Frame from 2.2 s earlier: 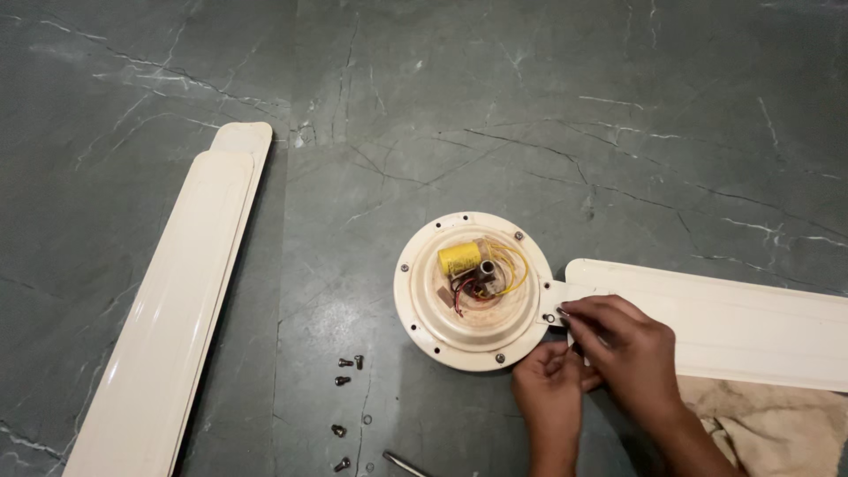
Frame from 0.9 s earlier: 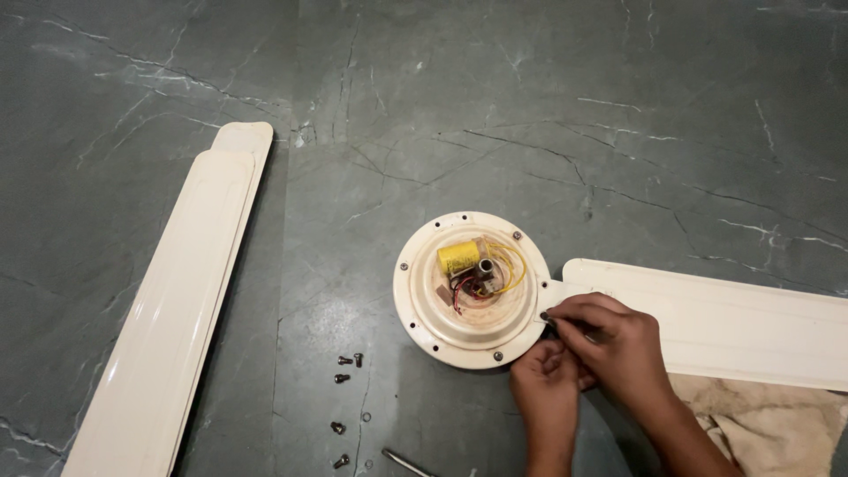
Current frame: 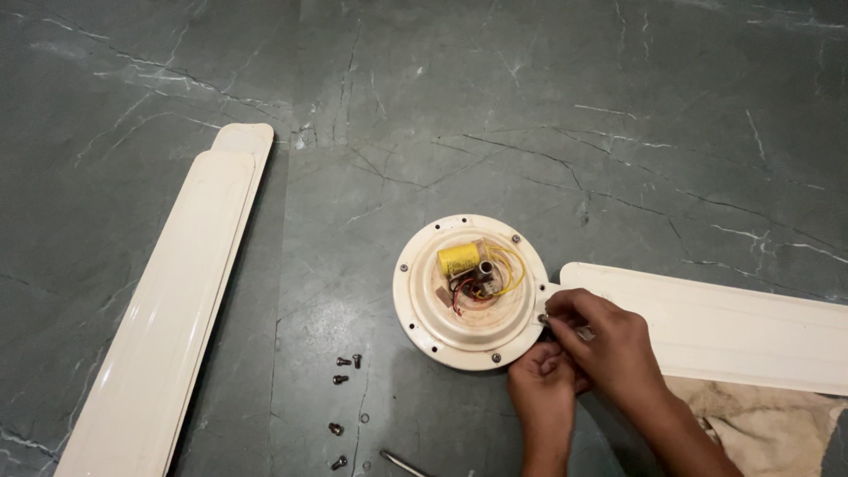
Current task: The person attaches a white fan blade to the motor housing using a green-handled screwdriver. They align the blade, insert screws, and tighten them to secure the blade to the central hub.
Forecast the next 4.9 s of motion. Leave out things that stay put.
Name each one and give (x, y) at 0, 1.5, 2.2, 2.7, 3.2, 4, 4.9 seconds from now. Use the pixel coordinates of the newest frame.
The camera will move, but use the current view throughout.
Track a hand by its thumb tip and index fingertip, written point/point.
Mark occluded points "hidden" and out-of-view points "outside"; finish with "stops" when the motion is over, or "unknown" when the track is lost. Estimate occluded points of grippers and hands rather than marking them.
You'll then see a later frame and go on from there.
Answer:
green-handled screwdriver: (405, 465) (405, 465) (405, 465) (403, 441) (468, 412) (686, 314) (607, 338)
left hand: (567, 354)/(576, 350) (565, 354)/(570, 351) (534, 350)/(554, 344) (560, 349)/(566, 345) (530, 345)/(555, 341) (565, 351)/(567, 347) (568, 351)/(549, 373)
right hand: (552, 321)/(557, 303) (548, 326)/(546, 310) (495, 414)/(491, 393) (445, 459)/(451, 454) (481, 368)/(460, 331) (676, 321)/(712, 279) (590, 375)/(570, 302)

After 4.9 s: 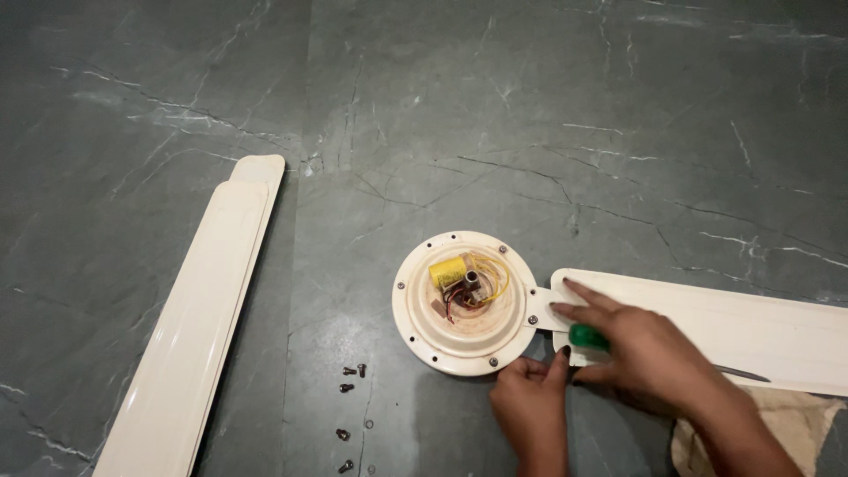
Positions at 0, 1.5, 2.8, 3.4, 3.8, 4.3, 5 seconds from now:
green-handled screwdriver: (591, 338) (581, 345) (610, 306) (592, 300) (593, 308) (565, 320) (563, 342)
white fan blade: (722, 337) (727, 340) (760, 361) stops
left hand: (563, 355)/(546, 378) (535, 383)/(522, 337) stops
right hand: (580, 376)/(560, 307) (560, 376)/(542, 305) (619, 295)/(641, 269) (617, 276)/(614, 227) (608, 287)/(607, 251) (565, 312)/(559, 275) (589, 323)/(597, 321)

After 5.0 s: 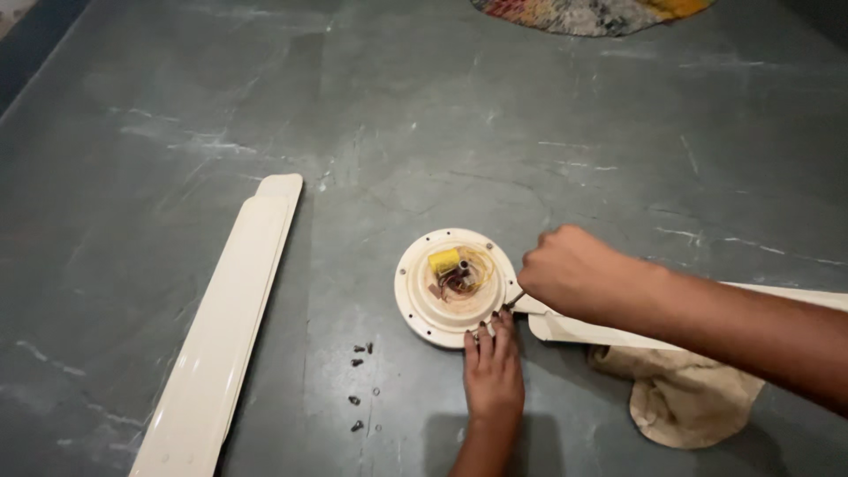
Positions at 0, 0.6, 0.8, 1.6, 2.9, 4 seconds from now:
green-handled screwdriver: (519, 297) (533, 302) (550, 294) hidden (523, 284) (523, 300)
right hand: (544, 289)/(551, 288) (574, 297)/(564, 296) (579, 296)/(566, 293) (502, 283)/(496, 279) (522, 305)/(528, 302) (542, 283)/(506, 277)

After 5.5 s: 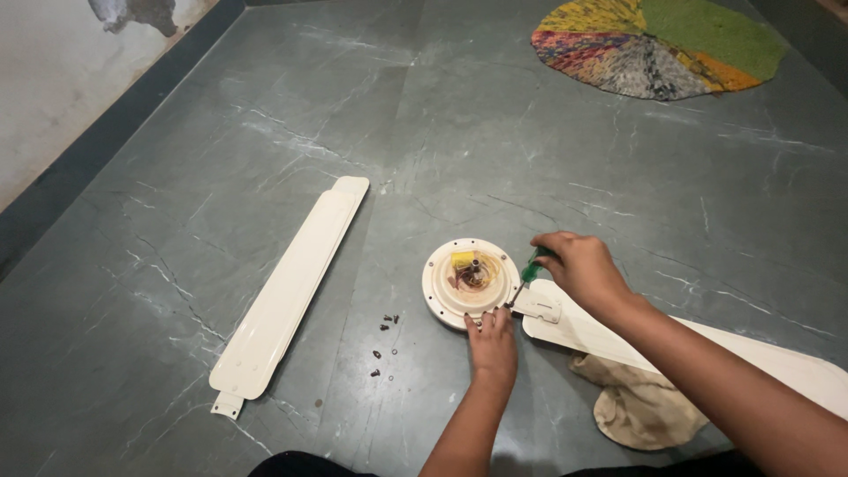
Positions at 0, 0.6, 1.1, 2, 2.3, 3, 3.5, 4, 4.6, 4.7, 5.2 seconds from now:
right hand: (536, 260)/(536, 239) (544, 260)/(544, 241) (543, 261)/(542, 241) (519, 268)/(535, 256) (520, 261)/(515, 246) (531, 261)/(524, 244) (529, 263)/(526, 250) stops

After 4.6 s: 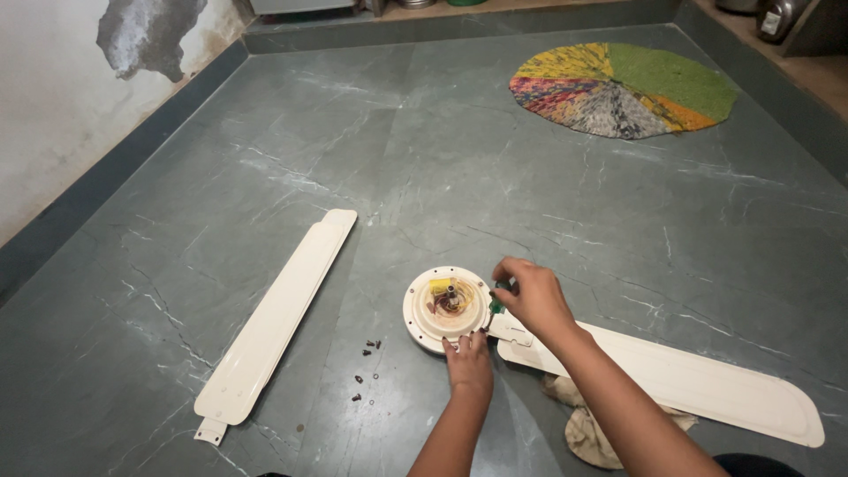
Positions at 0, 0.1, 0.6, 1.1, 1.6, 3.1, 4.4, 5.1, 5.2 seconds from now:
right hand: (495, 293)/(499, 278) (494, 292)/(492, 278) (499, 292)/(498, 278) (497, 295)/(500, 278) (499, 293)/(506, 280) (505, 288)/(492, 273) (496, 292)/(509, 284) stops

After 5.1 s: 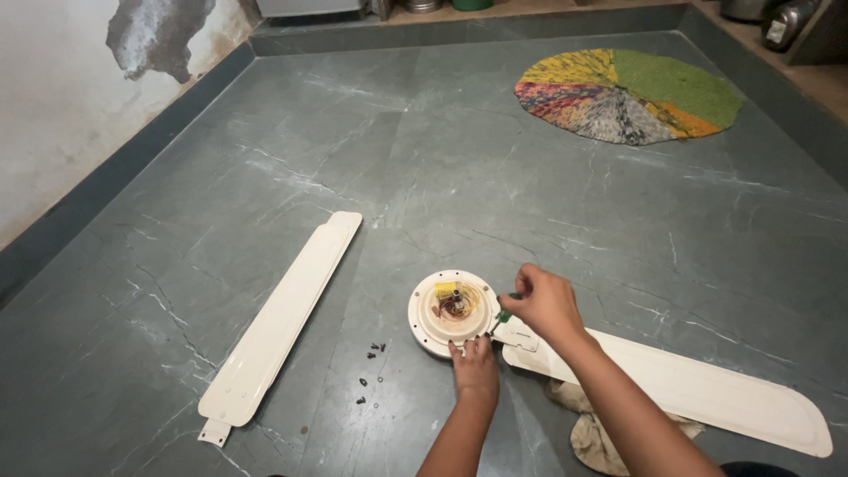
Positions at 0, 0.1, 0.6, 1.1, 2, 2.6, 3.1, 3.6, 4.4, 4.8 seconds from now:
right hand: (505, 299)/(523, 293) (504, 296)/(519, 289) (505, 302)/(507, 289) (510, 292)/(497, 277) (504, 296)/(506, 285) (516, 293)/(506, 281) (514, 317)/(508, 308) (510, 310)/(512, 309) (523, 318)/(523, 308) (511, 313)/(510, 312)

